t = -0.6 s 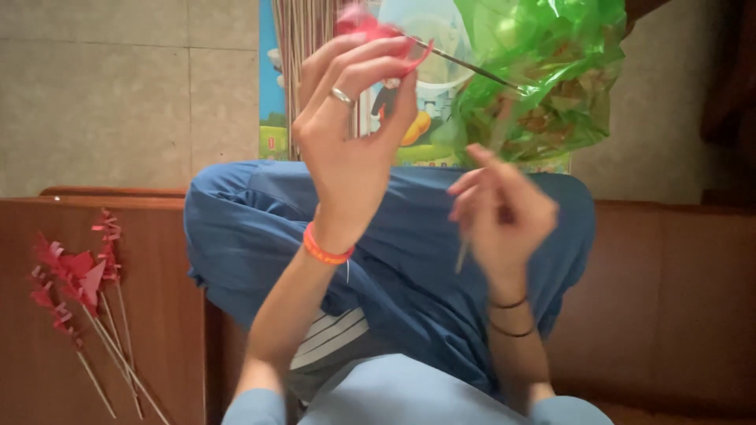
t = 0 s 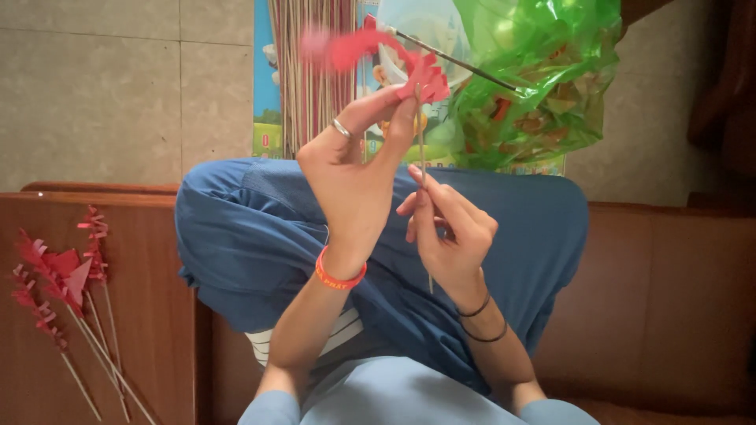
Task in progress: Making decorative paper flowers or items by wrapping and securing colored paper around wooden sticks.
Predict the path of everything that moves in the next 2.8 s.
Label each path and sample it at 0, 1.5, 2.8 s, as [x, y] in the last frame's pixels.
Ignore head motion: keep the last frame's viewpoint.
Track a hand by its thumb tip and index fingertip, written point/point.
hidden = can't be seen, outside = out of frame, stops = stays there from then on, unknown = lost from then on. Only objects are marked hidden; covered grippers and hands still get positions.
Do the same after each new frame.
red fringed paper strip: [376, 47] [355, 86] [368, 108]
thin wooden stick: [424, 189] [411, 184] [403, 175]
left hand: [410, 108]/[401, 85] [401, 129]/[391, 111] [385, 133]/[376, 114]
right hand: [420, 192]/[413, 164] [408, 200]/[401, 180] [389, 181]/[413, 157]

